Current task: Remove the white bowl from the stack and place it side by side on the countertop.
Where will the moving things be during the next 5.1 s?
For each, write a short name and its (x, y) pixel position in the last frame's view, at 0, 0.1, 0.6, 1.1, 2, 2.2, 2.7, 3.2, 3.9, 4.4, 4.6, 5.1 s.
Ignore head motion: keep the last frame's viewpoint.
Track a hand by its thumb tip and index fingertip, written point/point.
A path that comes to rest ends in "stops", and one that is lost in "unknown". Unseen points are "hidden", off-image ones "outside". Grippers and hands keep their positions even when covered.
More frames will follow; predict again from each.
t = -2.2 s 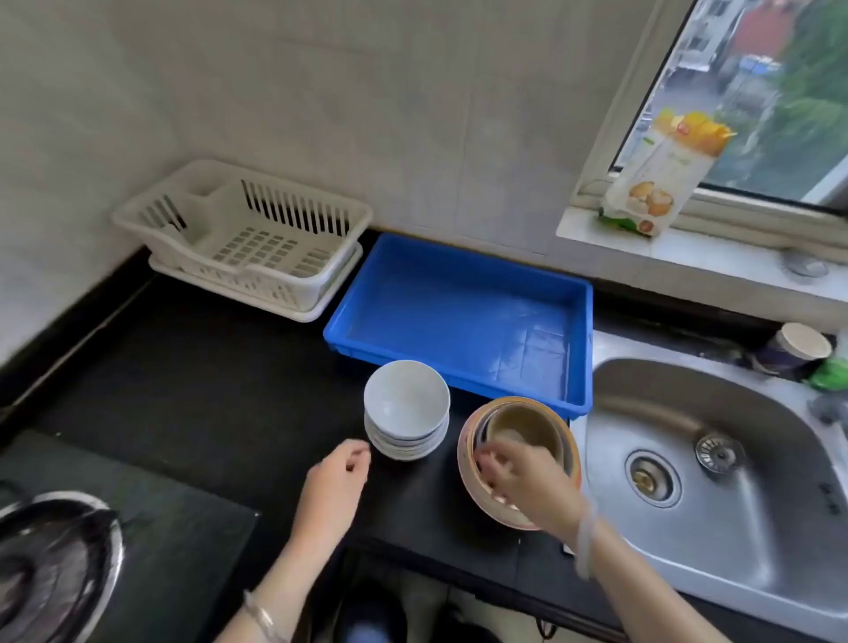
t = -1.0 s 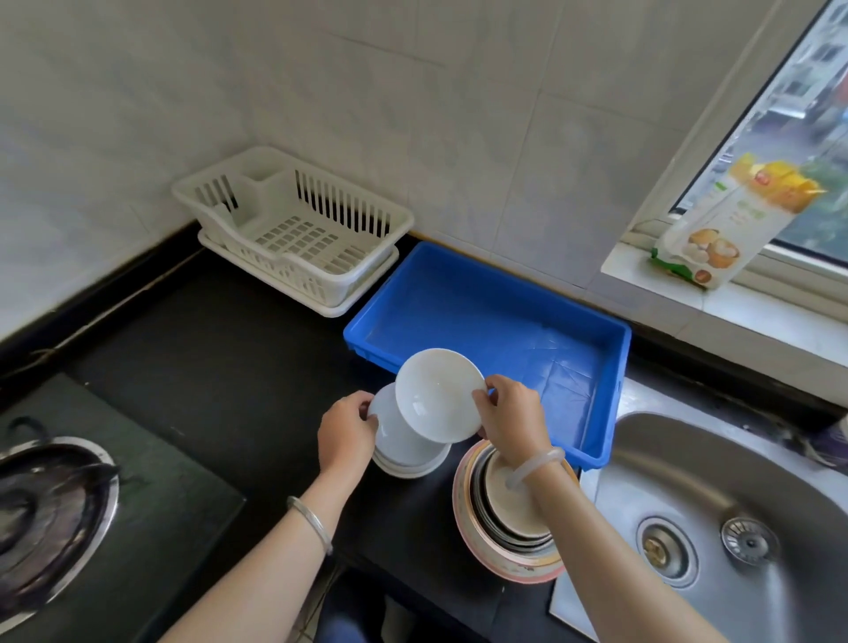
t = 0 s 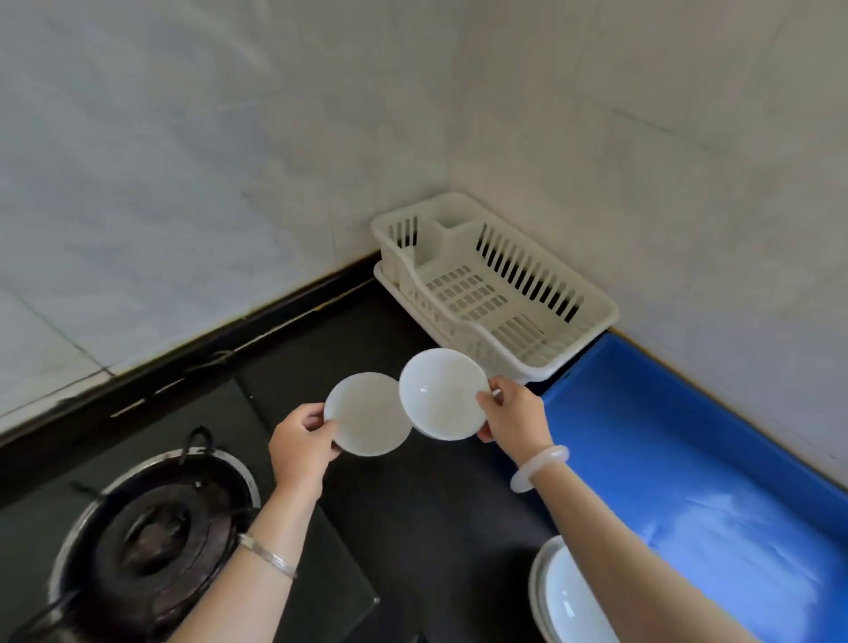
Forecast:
small white bowl: (444, 394) (423, 379) (377, 343) (379, 339) (354, 297) stops
bluish-white bowl: (367, 414) (347, 396) (311, 360) (311, 355) (298, 322) stops
small white bowl: (576, 597) (576, 597) (576, 597) (576, 597) (576, 597) (576, 597) (576, 597) (576, 597) (582, 592) (629, 593) (640, 591) (579, 485)
white bowl: hidden hidden hidden hidden hidden hidden hidden hidden outside (572, 607) (576, 606) (498, 488)
left hand: (332, 423)/(331, 405) (314, 408)/(312, 393) (286, 377)/(277, 367) (294, 376)/(280, 371) (289, 344)/(277, 342) (288, 344)/(277, 342) (292, 348)/(278, 346) (459, 439)/(463, 429) (553, 553)/(553, 534) (556, 553)/(554, 551) (561, 545)/(561, 548) (462, 464)/(462, 454)
right hand: (486, 392)/(479, 397) (459, 377)/(455, 381) (409, 350)/(405, 352) (406, 348)/(409, 342) (377, 311)/(379, 305) (377, 308)/(379, 302) (378, 304)/(379, 306) (524, 406)/(507, 408) (649, 576)/(654, 583) (700, 594)/(698, 590) (708, 599)/(699, 584) (640, 494)/(626, 490)

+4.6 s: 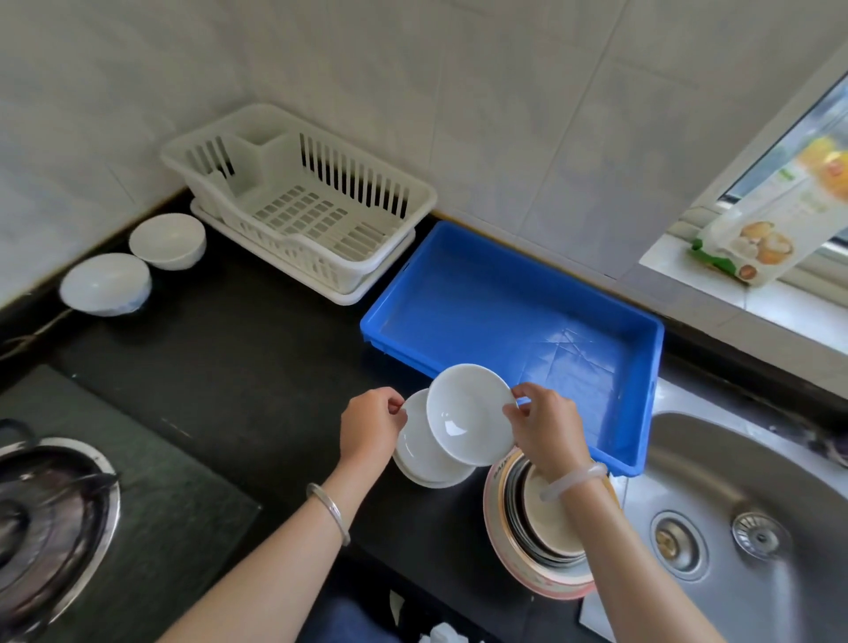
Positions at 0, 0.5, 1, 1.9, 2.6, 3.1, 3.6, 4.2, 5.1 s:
small white bowl: (472, 415) (396, 346) (267, 310) (236, 301) (222, 278) (213, 269) stops
white bowl: (423, 443) (335, 372) (197, 360) (167, 346) (159, 324) stops
white bowl: (432, 483) (432, 483) (432, 483) (432, 483) (432, 483) (432, 483) (432, 483) (432, 483) (443, 430)
left hand: (405, 402)/(406, 405) (299, 363)/(298, 354) (157, 376)/(154, 367) (136, 369)/(130, 367) (141, 352)/(132, 349) (143, 349)/(129, 347) (150, 350)/(137, 353) (347, 407)/(354, 397) (399, 441)/(391, 422)
right hand: (510, 399)/(507, 392) (446, 337)/(436, 338) (310, 306)/(313, 299) (273, 306)/(280, 301) (252, 292)/(263, 284) (241, 284)/(252, 275) (244, 280)/(253, 278) (430, 374)/(421, 380) (486, 415)/(490, 412)

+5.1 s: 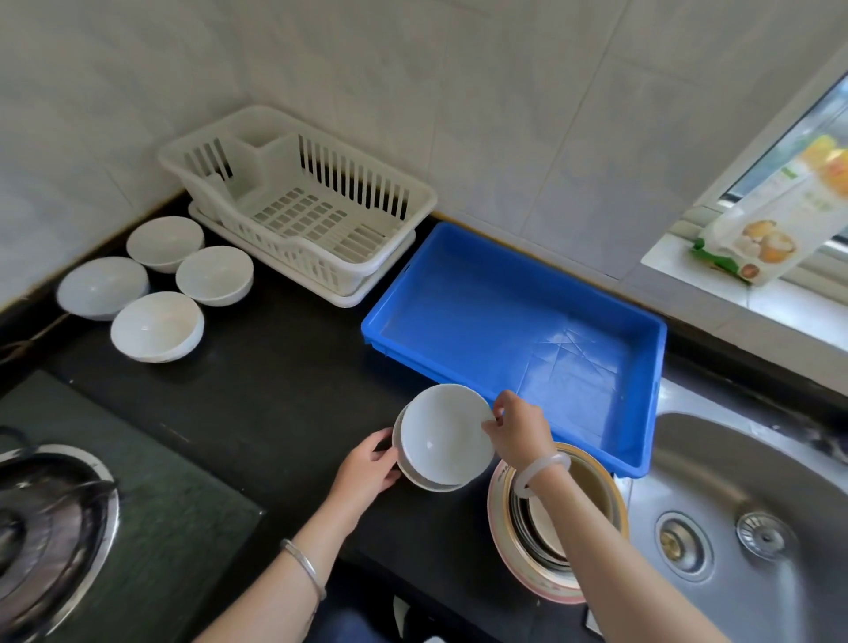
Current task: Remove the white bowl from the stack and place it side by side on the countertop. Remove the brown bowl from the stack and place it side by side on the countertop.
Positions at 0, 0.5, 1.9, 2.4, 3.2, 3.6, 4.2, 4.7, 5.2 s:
white bowl: (447, 434) (449, 401) (297, 333) (291, 329) (274, 308) stops
wider white bowl: (411, 469) (409, 444) (212, 386) (212, 384) (210, 368) stops
brown bowl: hidden hidden hidden hidden hidden hidden hidden (570, 506) (590, 514)
left hand: (401, 445)/(393, 426) (378, 441)/(373, 418) (188, 422)/(172, 413) (191, 420)/(182, 413) (187, 402)/(177, 396) (198, 404)/(179, 400) (377, 409)/(386, 407) (544, 477)/(544, 458) (541, 465)/(542, 475)
right hand: (489, 418)/(493, 415) (488, 397)/(487, 388) (329, 339)/(336, 333) (324, 343)/(326, 339) (306, 324)/(308, 320) (305, 321)/(306, 321) (445, 359)/(435, 362) (595, 489)/(602, 487) (617, 484)/(630, 494)

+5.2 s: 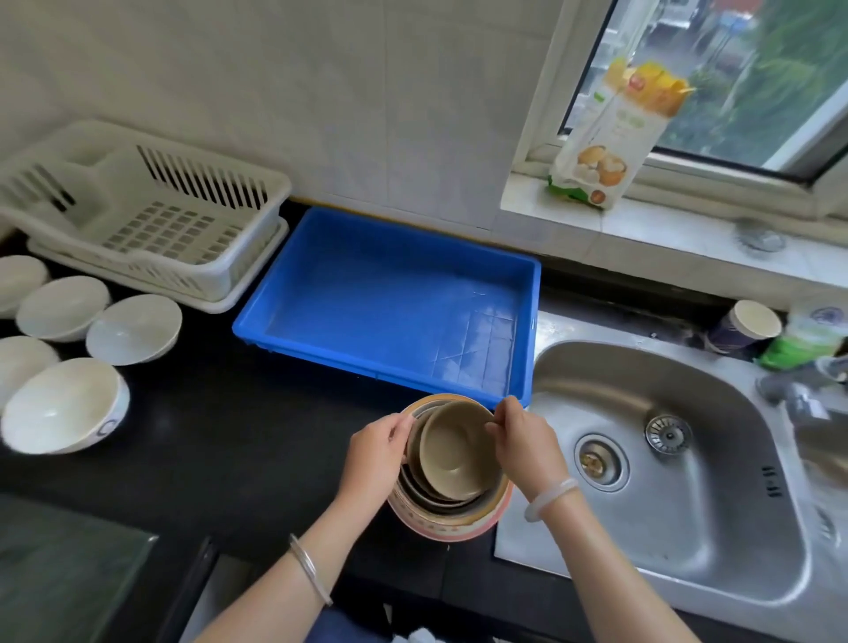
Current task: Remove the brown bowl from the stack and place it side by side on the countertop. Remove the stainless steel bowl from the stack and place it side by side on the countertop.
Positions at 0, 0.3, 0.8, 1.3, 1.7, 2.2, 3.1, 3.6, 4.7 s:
brown bowl: (460, 451) (474, 442) (411, 394) (271, 374) (217, 367) (200, 366) stops
brown bowl: (419, 467) (424, 466) (338, 421) (159, 443) (114, 441) (130, 438) (149, 438) stops
stainless steel bowl: hidden hidden (426, 437) (426, 437) (426, 437) (426, 437) (426, 437) (426, 437) (479, 436)
left hand: (411, 418)/(418, 427) (418, 435)/(417, 438) (341, 403)/(338, 401) (154, 457)/(155, 460) (110, 465)/(109, 465) (114, 467)/(114, 466) (98, 466)/(101, 460) (295, 423)/(302, 411) (407, 427)/(412, 412)
right hand: (490, 417)/(500, 423) (504, 420)/(509, 422) (449, 383)/(444, 383) (313, 366)/(309, 369) (256, 372)/(254, 365) (233, 369)/(237, 363) (236, 359)/(239, 358) (418, 395)/(410, 396) (516, 431)/(519, 432)

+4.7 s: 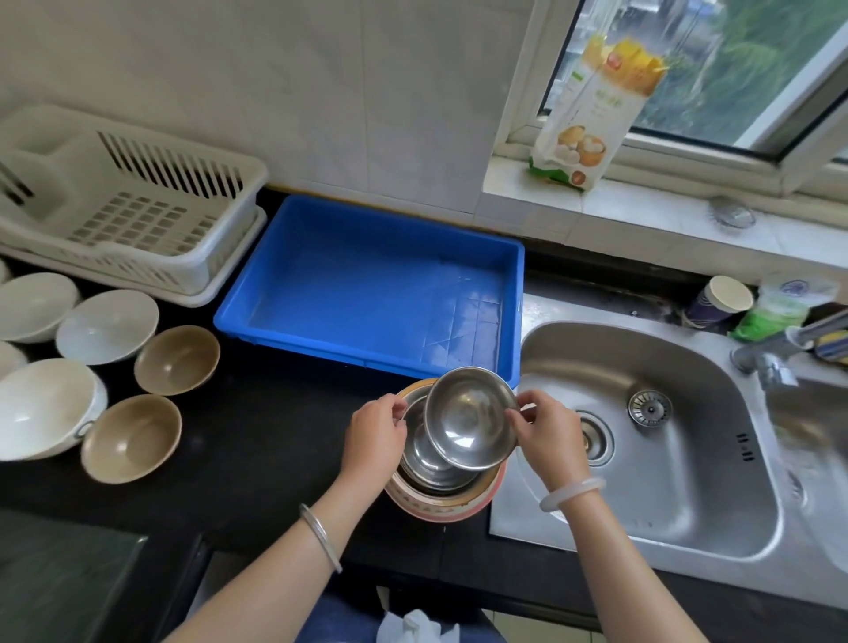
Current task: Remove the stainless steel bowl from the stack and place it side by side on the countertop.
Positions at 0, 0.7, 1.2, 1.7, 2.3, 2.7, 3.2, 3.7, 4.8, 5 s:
stainless steel bowl: (472, 418) (466, 415) (334, 387) (259, 393) (257, 382) stops
stainless steel bowl: (429, 455) (410, 420) (287, 437) (238, 474) (235, 463) (228, 464) (226, 463) (212, 465) stops
left hand: (399, 413)/(404, 397) (386, 406)/(389, 407) (230, 447)/(228, 446) (180, 501)/(178, 500) (182, 493)/(180, 491) (171, 493)/(170, 487) (164, 492)/(166, 483) (215, 444)/(227, 431) (394, 407)/(389, 398) (400, 414)/(395, 401)
right hand: (507, 411)/(510, 412) (505, 400)/(499, 400) (382, 372)/(374, 377) (310, 380)/(306, 387) (297, 376)/(300, 373) (289, 375)/(294, 371) (290, 374)/(297, 374) (380, 370)/(374, 375) (482, 434)/(494, 426) (474, 438)/(490, 425)

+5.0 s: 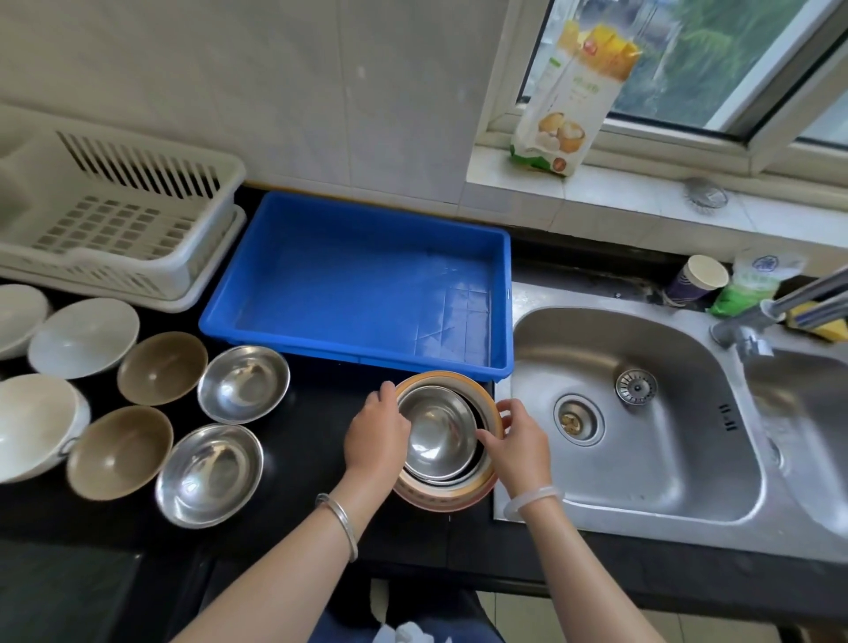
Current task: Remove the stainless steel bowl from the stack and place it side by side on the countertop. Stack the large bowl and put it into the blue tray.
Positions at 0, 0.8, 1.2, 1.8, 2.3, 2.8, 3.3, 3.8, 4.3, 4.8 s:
stainless steel bowl: (436, 431) (431, 427) (396, 405) (309, 464) (307, 513) (308, 512) (303, 503) (301, 502) (287, 489) (287, 489)
stainless steel bowl: (458, 479) (464, 470) (455, 435) (370, 369) (318, 400) (324, 408) (326, 401) stops
left hand: (399, 407)/(393, 395) (400, 391)/(393, 404) (353, 393)/(359, 392) (260, 470)/(266, 469) (262, 519)/(265, 527) (263, 520)/(266, 531) (256, 523)/(261, 526) (247, 518)/(249, 533) (355, 428)/(350, 420) (384, 422)/(389, 415)
right hand: (474, 426)/(488, 412) (486, 432)/(495, 415) (492, 406)/(493, 407) (417, 346)/(414, 347) (361, 372)/(363, 380) (372, 373)/(367, 383) (377, 372)/(374, 386) (375, 371)/(372, 389) (477, 382)/(478, 374) (500, 428)/(496, 434)

